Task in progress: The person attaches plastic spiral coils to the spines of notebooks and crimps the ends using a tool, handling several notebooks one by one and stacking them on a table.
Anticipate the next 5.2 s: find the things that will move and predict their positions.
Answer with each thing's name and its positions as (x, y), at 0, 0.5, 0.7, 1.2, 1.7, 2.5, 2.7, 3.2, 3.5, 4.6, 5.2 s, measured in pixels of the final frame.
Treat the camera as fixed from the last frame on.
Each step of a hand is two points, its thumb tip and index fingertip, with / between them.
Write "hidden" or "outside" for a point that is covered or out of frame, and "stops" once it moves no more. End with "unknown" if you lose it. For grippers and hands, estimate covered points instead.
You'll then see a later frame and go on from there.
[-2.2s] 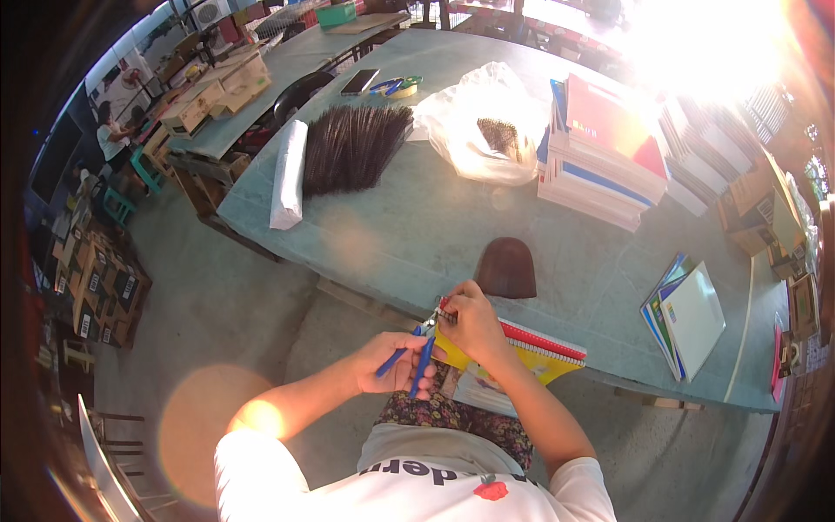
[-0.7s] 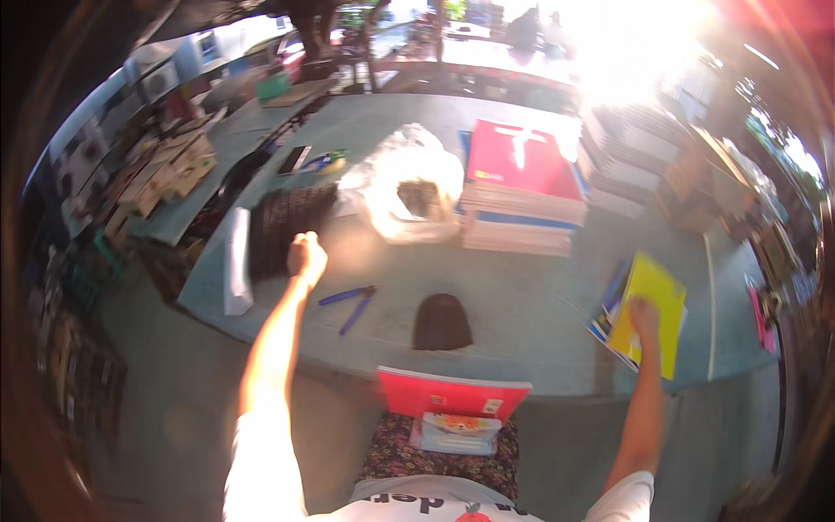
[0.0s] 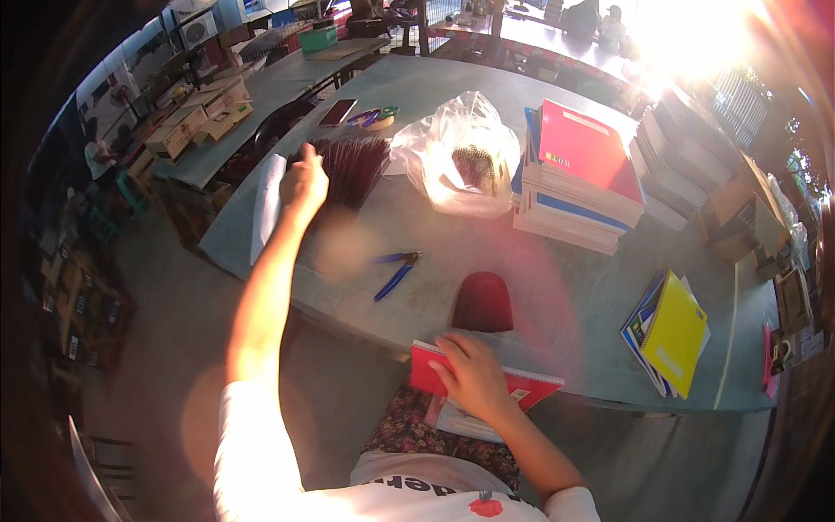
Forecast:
dark brown rounded pad: (483, 303) (483, 303) (483, 303) (483, 303) (483, 303) (483, 303) (483, 303) (483, 303) (483, 303) (425, 391) (422, 352)
black spiral coil: (317, 176) (300, 352) (339, 353) (407, 353) (408, 352) (406, 355) (407, 354) (386, 341) (390, 341) (372, 348) (372, 337)
left hand: (316, 159)/(307, 157) (294, 270)/(307, 258) (398, 360)/(405, 341) (405, 349)/(399, 339) (401, 348)/(406, 363) (401, 366)/(399, 354) (407, 356)/(404, 350) (391, 347)/(391, 340) (439, 292)/(429, 280) (417, 381)/(430, 375) (404, 345)/(414, 331)
right hand: (431, 365)/(438, 345) (439, 352)/(445, 345) (426, 350)/(428, 346) (428, 348)/(422, 340) (423, 357)/(418, 346) (425, 362)/(423, 354) (417, 351)/(421, 346) (411, 351)/(419, 345) (416, 346)/(418, 338) (478, 371)/(485, 369) (471, 372)/(479, 370)

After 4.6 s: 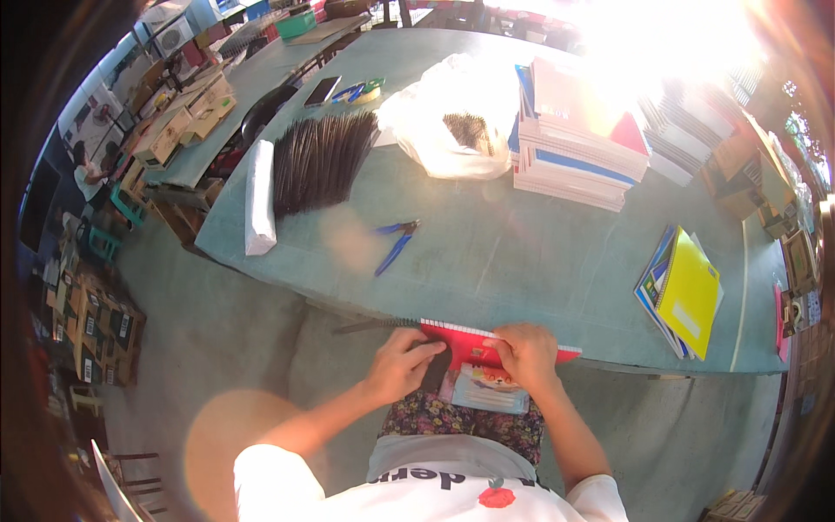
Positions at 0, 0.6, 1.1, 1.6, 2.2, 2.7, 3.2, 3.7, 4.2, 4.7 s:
dark brown rounded pad: (436, 365) (429, 324) (451, 337) (457, 349) (475, 323) (489, 351) (506, 371) (522, 376) (548, 371) (533, 323)
black spiral coil: (378, 325) (376, 313) (374, 301) (405, 314) (420, 315) (433, 316) (465, 323) (481, 327) (483, 352) (476, 336)
left hand: (427, 356)/(440, 348) (410, 319)/(419, 303) (438, 329)/(447, 313) (443, 328)/(453, 311) (461, 315)/(468, 294) (476, 341)/(488, 327) (504, 350)/(516, 337) (521, 358)/(534, 346) (540, 360)/(556, 349) (521, 296)/(527, 276)
right hand: (490, 341)/(496, 338) (482, 341)/(490, 339) (507, 341)/(513, 334) (521, 363)/(520, 355) (540, 356)/(541, 346) (537, 360)/(541, 352) (542, 356)/(545, 349) (561, 354)/(546, 353) (571, 354)/(546, 355) (547, 356)/(535, 351)

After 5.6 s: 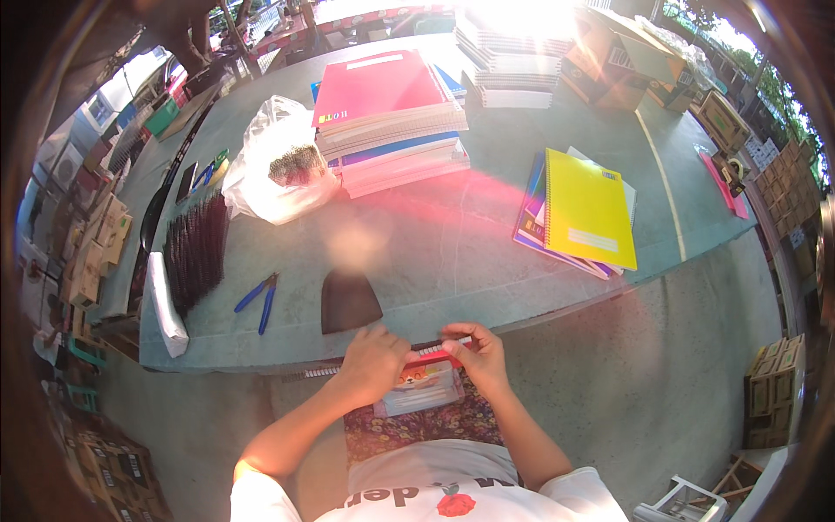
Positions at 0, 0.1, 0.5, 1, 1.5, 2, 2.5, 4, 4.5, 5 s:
blue-handled pliers: (264, 294) (264, 294) (264, 294) (264, 294) (264, 294) (267, 318) (315, 383) (311, 393) (310, 395) (296, 397)
red notebook: (402, 361) (404, 357) (397, 358) (383, 364) (399, 361) (387, 361) (385, 357) (388, 359) (393, 359) (375, 360)
black spiral coil: (391, 355) (391, 352) (384, 349) (375, 350) (394, 346) (378, 343) (380, 342) (392, 343) (394, 343) (369, 345)
left hand: (405, 364)/(400, 354) (407, 355)/(404, 346) (419, 351)/(414, 340) (456, 355)/(454, 343) (399, 327)/(397, 281) (268, 336)/(261, 319) (326, 394)/(331, 380) (329, 399)/(338, 393) (317, 381)/(343, 385) (313, 394)/(315, 381)
right hand: (445, 338)/(443, 334) (444, 345)/(441, 339) (446, 349)/(440, 339) (452, 351)/(444, 350) (448, 346)/(444, 338) (323, 370)/(312, 352) (323, 351)/(306, 343) (328, 358)/(325, 347) (326, 358)/(327, 349) (302, 276)/(308, 260)

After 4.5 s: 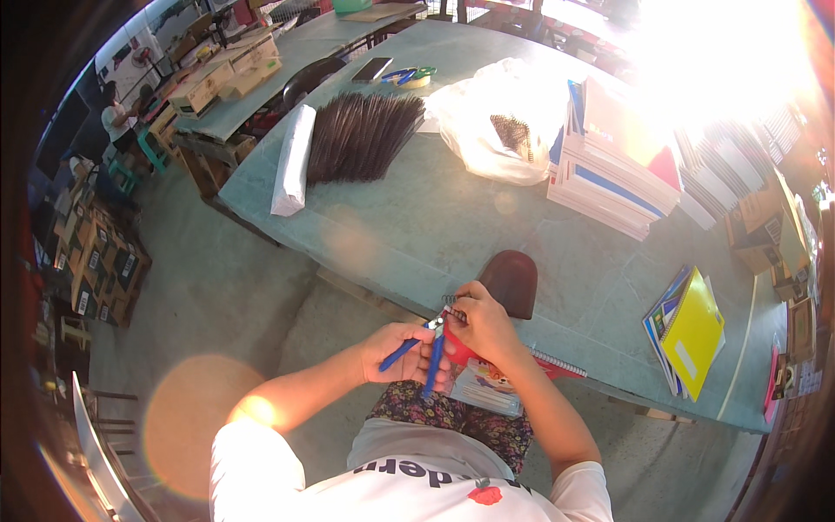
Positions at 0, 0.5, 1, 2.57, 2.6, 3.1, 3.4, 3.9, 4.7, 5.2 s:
blue-handled pliers: (421, 346) (398, 337) (404, 283) hidden hidden (428, 216) stops
red notebook: (508, 358) (491, 348) (505, 355) (700, 330) stops
black spiral coil: (517, 345) (495, 332) (521, 342) (679, 306) stops
bundle of notebooks with orange cover: (628, 138) (628, 138) (628, 138) (628, 138) (628, 138) (636, 120) (694, 138) (579, 292) (545, 293) (559, 300)
left hand: (431, 336)/(450, 354) (415, 345)/(416, 331) (408, 286)/(411, 274) (590, 198)/(613, 168) (603, 187)/(626, 155) (614, 142)/(622, 118) (667, 125)/(669, 90) (502, 292)/(505, 254) (494, 285)/(500, 242) (499, 278)/(504, 245)
right hand: (448, 319)/(453, 312) (481, 237)/(492, 227) (541, 375)/(552, 364) unknown

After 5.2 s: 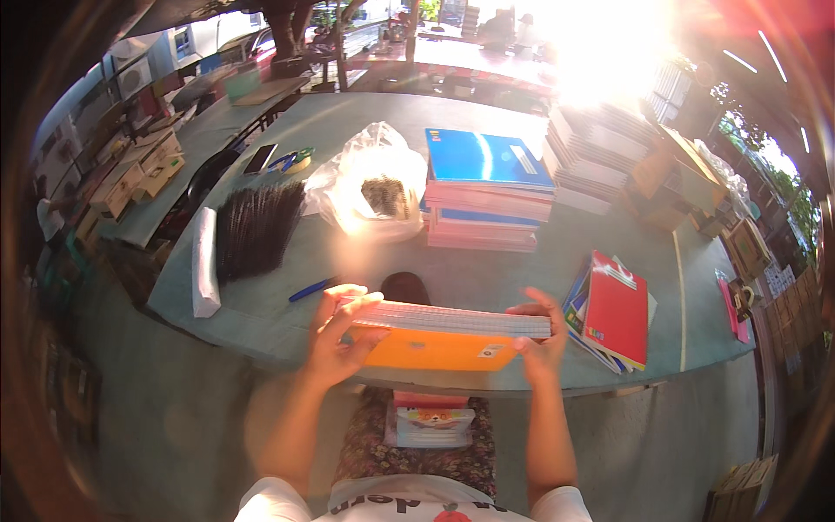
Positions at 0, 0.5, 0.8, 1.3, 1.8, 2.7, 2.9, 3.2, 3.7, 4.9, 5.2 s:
bundle of notebooks with orange cover: (446, 335) (452, 332) (457, 324) (460, 321) (469, 394) (449, 411) (459, 394) (466, 375) (462, 370) (440, 398) (436, 400)
black spiral coil: hidden hidden hidden hidden hidden hidden hidden hidden hidden (235, 221) (234, 394)
left hand: (385, 333)/(377, 304) (405, 339)/(395, 311) (402, 342)/(396, 316) (406, 361)/(406, 340) (398, 415)/(394, 384) (416, 407)/(418, 392) (414, 411)/(413, 394) (416, 417)/(417, 389) (413, 407)/(409, 403) (209, 240)/(207, 241) (183, 324)/(208, 318)
right hand: (512, 337)/(529, 290) (512, 333)/(527, 305) (507, 338)/(517, 321) (495, 357)/(508, 333) (492, 413)/(500, 394) (462, 392)/(464, 378) (464, 393)/(465, 380) (469, 394)/(468, 383) (495, 405)/(490, 399) (389, 388)/(387, 371) (401, 401)/(388, 387)

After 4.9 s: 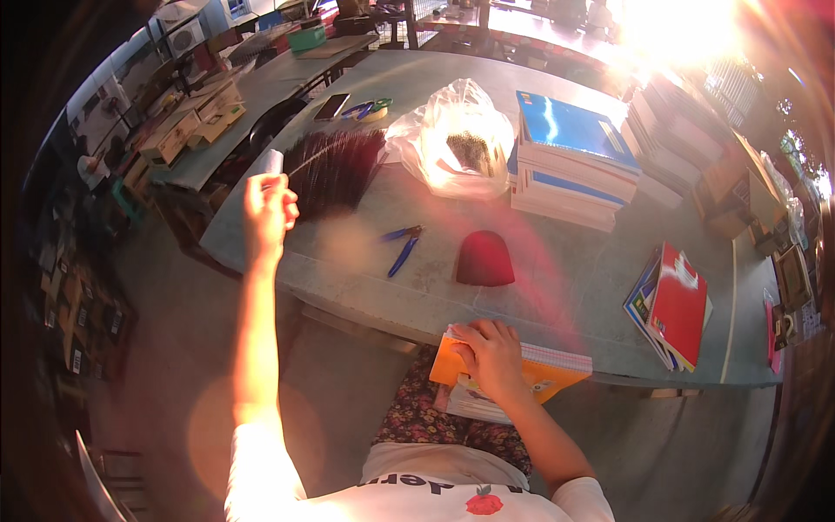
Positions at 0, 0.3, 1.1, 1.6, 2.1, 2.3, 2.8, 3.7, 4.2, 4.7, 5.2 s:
black spiral coil: (311, 161) (295, 343) (425, 363) (425, 367) (426, 363) (426, 359) (428, 361) (428, 359) (430, 355) (428, 357) (421, 356)
left hand: (279, 178)/(277, 180) (247, 262)/(275, 258) (426, 388)/(430, 351) (428, 385)/(429, 343) (427, 382)/(428, 349) (428, 368)/(428, 342) (435, 369)/(434, 340) (431, 359)/(425, 359) (439, 365)/(436, 354) (431, 364)/(428, 364) (430, 366)/(424, 351)
right hand: (457, 349)/(458, 331) (467, 365)/(458, 348) (463, 385)/(456, 360) (461, 378)/(461, 359) (451, 359)/(454, 351) (455, 351)/(449, 340) (455, 352)/(448, 345) (448, 360)/(444, 350) (449, 364)/(444, 355) (441, 370)/(444, 361) (450, 366)/(447, 351)

